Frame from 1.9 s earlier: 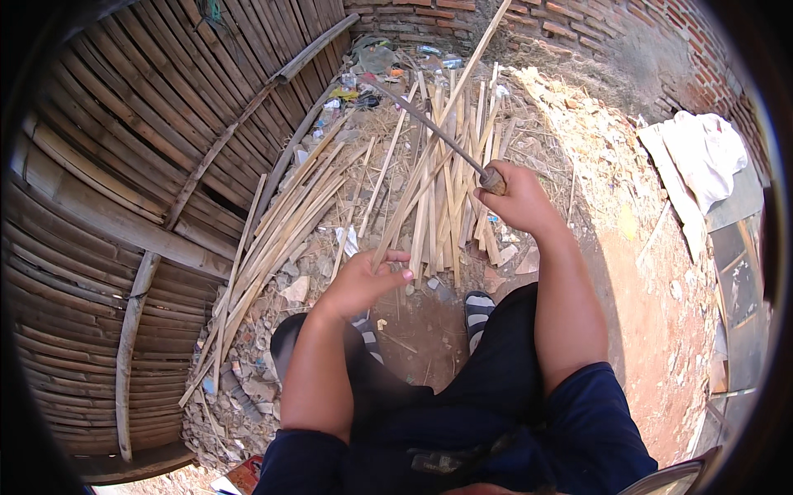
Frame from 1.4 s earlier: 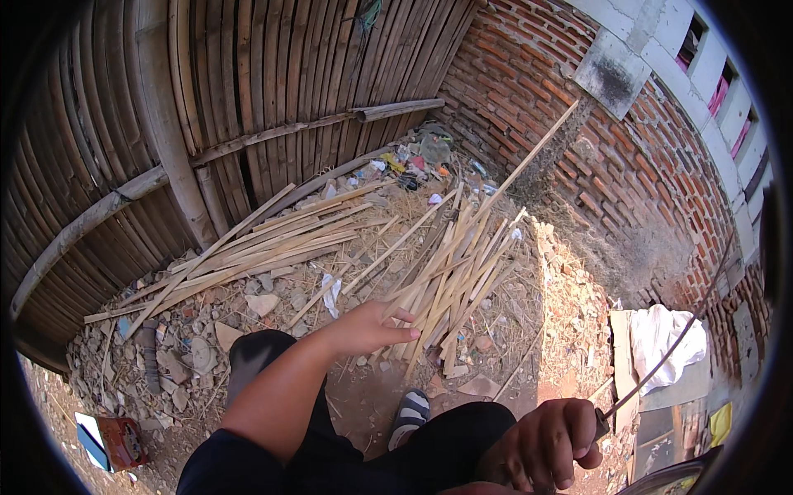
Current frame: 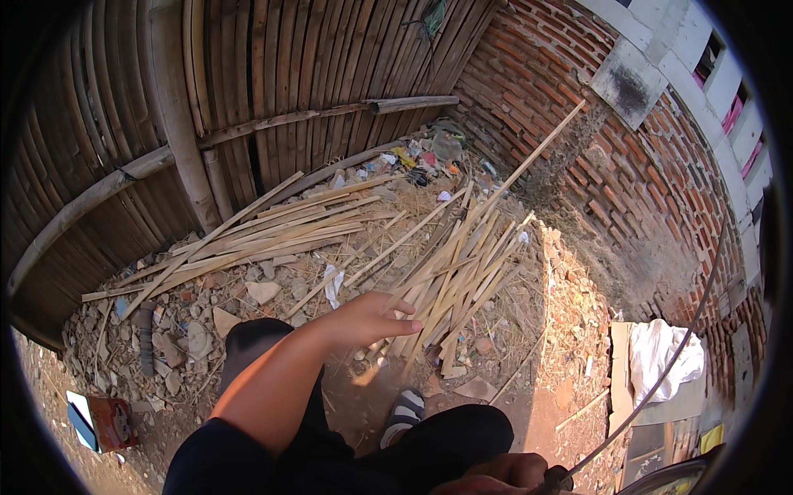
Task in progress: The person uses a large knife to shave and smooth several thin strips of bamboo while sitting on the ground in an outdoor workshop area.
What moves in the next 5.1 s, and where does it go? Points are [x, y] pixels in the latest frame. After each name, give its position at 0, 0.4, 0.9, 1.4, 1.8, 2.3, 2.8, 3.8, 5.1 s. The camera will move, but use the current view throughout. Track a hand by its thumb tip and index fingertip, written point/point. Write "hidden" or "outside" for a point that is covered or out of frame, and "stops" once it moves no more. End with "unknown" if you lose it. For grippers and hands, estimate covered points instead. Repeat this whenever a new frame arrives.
machete with wooden handle: [672, 361] [698, 367] [671, 346] [403, 270] [378, 295] [389, 299] [397, 294] [398, 294] [437, 270]
long thin bamboo strip: [488, 203] [487, 201] [487, 201] [496, 225] [500, 242] [502, 250] [497, 255] stops
left hand: [419, 328]/[410, 313] [421, 327]/[408, 313] [420, 329]/[410, 311] [400, 322]/[387, 295] [398, 333]/[386, 308] [405, 345]/[397, 323] [407, 366]/[407, 352] [397, 328]/[381, 300] [398, 335]/[382, 309]
right hand: outside outside [576, 441]/[565, 417] [455, 323]/[466, 312] [436, 339]/[449, 330] [450, 342]/[460, 329] [454, 331]/[469, 322] [458, 340]/[463, 325] [469, 327]/[482, 322]

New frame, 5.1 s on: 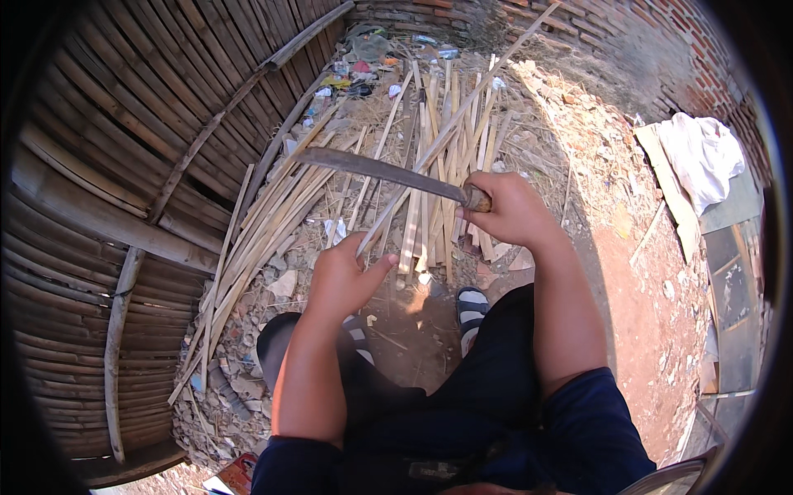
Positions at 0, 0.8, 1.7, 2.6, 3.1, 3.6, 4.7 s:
machete with wooden handle: [394, 174] [445, 121] [368, 241] [438, 122] [396, 172] [370, 242] [390, 180]
left hand: [394, 261]/[370, 242] [393, 261]/[369, 241] [400, 266]/[377, 244] [395, 265]/[375, 244] [396, 277]/[377, 255] [401, 270]/[381, 239] [410, 276]/[395, 254]
right hand: [463, 214]/[475, 200] [482, 187]/[502, 179] [442, 247]/[453, 224] [484, 179]/[502, 169] [462, 210]/[476, 196] [443, 249]/[453, 230] [463, 216]/[475, 203]

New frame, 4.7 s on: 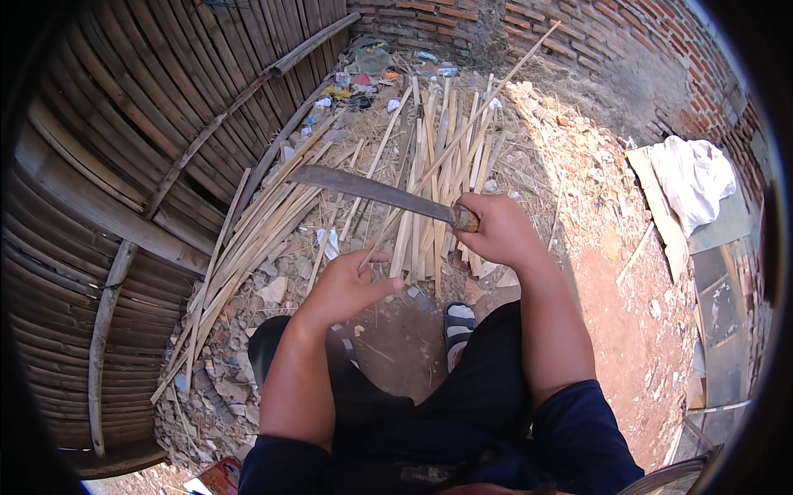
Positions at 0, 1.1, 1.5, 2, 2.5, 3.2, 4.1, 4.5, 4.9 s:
machete with wooden handle: [385, 193] [367, 216] [405, 160] [412, 155] [385, 199] [382, 195] [357, 254] [393, 195] [443, 143]
long thin bamboo strip: [454, 141] [443, 140] [425, 139] [438, 145] [450, 151] [432, 150] [431, 156] [425, 149] [426, 139]
left hand: [401, 286]/[386, 266] [410, 295]/[407, 280] [407, 292]/[401, 273] [400, 283]/[383, 261] [404, 288]/[385, 261] [409, 286]/[392, 259] [405, 293]/[399, 275] [386, 270]/[363, 252] [377, 268]/[357, 249]
right hand: [455, 231]/[467, 218] [445, 245]/[447, 228] [461, 213]/[472, 207] [462, 214]/[475, 209] [453, 234]/[465, 221] [446, 235]/[456, 220] [442, 259]/[449, 238] [456, 233]/[470, 218] [480, 205]/[497, 199]

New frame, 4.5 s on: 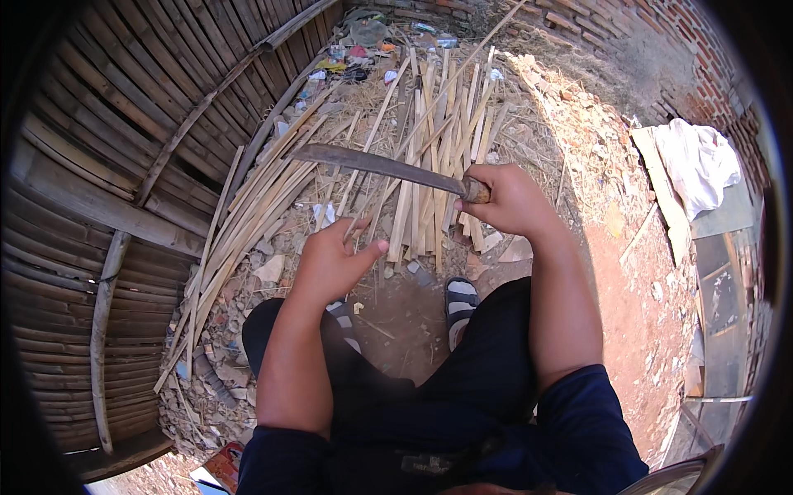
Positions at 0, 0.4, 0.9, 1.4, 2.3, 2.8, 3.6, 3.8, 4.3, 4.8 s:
machete with wooden handle: [392, 167] [444, 111] [438, 111] [401, 157] [389, 179] [439, 133] [364, 228] [396, 156] [364, 229] [377, 208]
long thin bamboo strip: [425, 118] [426, 107] [431, 107] [427, 102] [444, 119] [452, 130] [448, 140] [441, 130] [454, 141] [419, 109]
left hand: [385, 247]/[361, 227] [375, 244]/[354, 224] [371, 246]/[348, 225] [373, 246]/[353, 224] [382, 250]/[359, 224] [384, 257]/[363, 230] [383, 258]/[362, 232] [383, 262]/[363, 244] [391, 266]/[373, 249] [387, 247]/[373, 233]
right hand: [459, 207]/[474, 191] [484, 177]/[502, 172] [480, 174]/[496, 166] [470, 197]/[479, 180] [459, 217]/[467, 196] [479, 188]/[492, 177] [442, 237]/[449, 218] [456, 204]/[469, 191] [444, 243]/[447, 221] [452, 238]/[451, 214]

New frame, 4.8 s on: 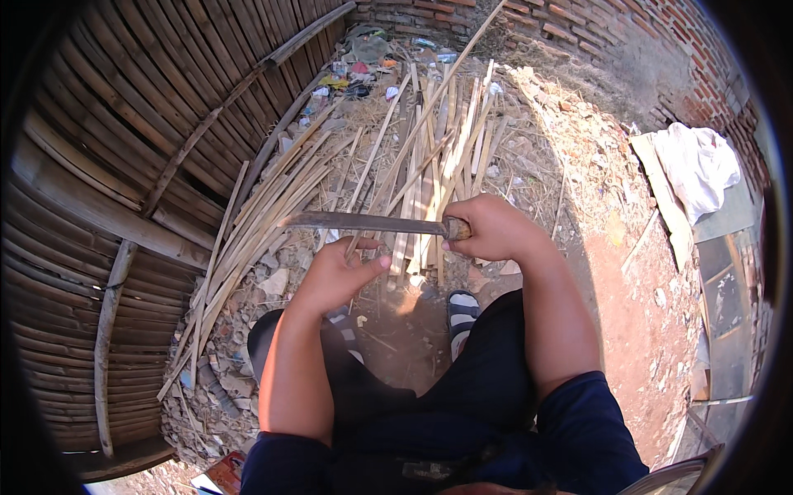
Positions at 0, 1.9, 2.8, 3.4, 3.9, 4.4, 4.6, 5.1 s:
machete with wooden handle: [379, 223] [364, 244] [386, 163] [364, 206] [378, 184] [399, 148] [372, 206] [372, 209]
long thin bamboo strip: [418, 126] [450, 137] [386, 157] [400, 146] [406, 142] [413, 145] stops
left hand: [388, 261]/[375, 247] [403, 282]/[395, 262] [326, 213]/[398, 249] [366, 237]/[399, 259] [391, 266]/[402, 265] [399, 272]/[401, 262] stops
right hand: [451, 251]/[451, 228] [444, 246]/[450, 226] [455, 207]/[467, 195] [450, 219]/[459, 206] [457, 212]/[468, 198] [462, 204]/[478, 196] [453, 224]/[464, 210] [453, 226]/[462, 211]

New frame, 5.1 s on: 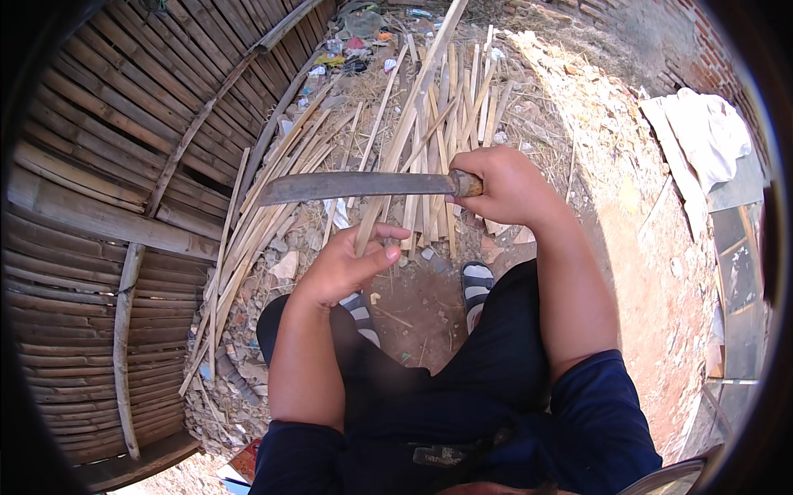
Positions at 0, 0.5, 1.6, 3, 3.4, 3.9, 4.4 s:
machete with wooden handle: [372, 183] [370, 177] [376, 195] [435, 96] [372, 193] [363, 216] [393, 115]
long thin bamboo strip: [406, 119] [402, 119] [393, 111] [430, 116] [434, 115] [426, 116] [426, 113]
left hand: [403, 251]/[402, 236] [402, 248]/[402, 232] [389, 232]/[374, 215] [402, 239]/[379, 219] [405, 246]/[389, 219] [411, 256]/[409, 236] [410, 259]/[413, 239]
right hand: [458, 196]/[467, 179] [459, 198]/[469, 179] [460, 208]/[465, 187] [481, 160]/[490, 143] [455, 202]/[460, 178] [454, 212]/[452, 190] [468, 169]/[480, 156]

